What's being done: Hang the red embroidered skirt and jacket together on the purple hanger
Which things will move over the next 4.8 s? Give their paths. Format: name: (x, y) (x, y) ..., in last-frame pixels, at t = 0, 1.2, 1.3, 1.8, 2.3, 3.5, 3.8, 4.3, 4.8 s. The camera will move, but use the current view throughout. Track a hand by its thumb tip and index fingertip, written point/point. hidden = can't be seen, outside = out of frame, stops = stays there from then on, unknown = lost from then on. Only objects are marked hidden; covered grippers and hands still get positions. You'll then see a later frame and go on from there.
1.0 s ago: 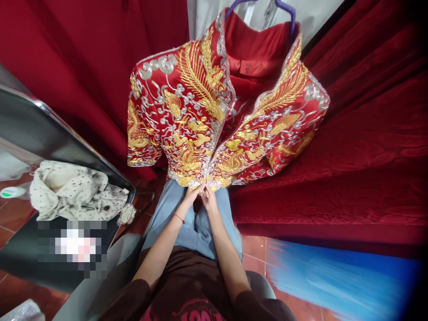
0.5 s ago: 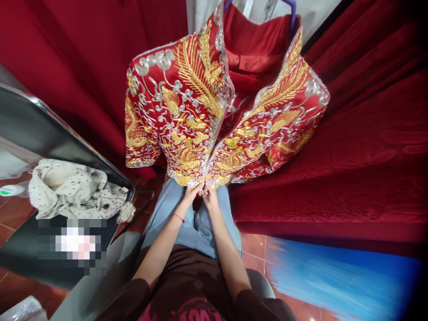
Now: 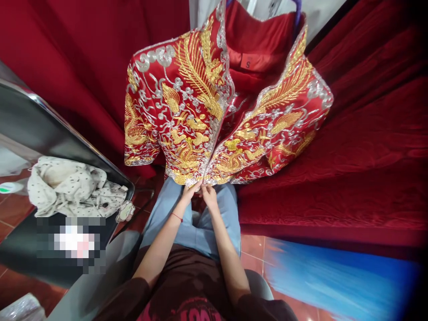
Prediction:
red and gold embroidered jacket: (217, 119) (216, 126) (218, 123) (216, 126) (216, 129) stops
left hand: (201, 183)/(198, 177) (201, 182)/(198, 178) (200, 180)/(198, 178) (205, 160)/(204, 158) (205, 156)/(207, 152) (223, 87)/(229, 78) (225, 80)/(222, 76) (187, 31)/(186, 47) (176, 37)/(163, 69)

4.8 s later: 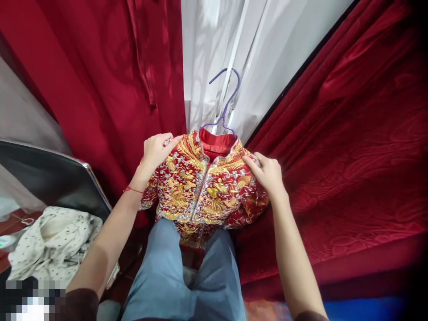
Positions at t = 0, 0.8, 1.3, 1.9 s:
right hand: (243, 154)/(254, 166) (243, 153)/(255, 164) (244, 154)/(251, 162) (211, 168)/(214, 168)

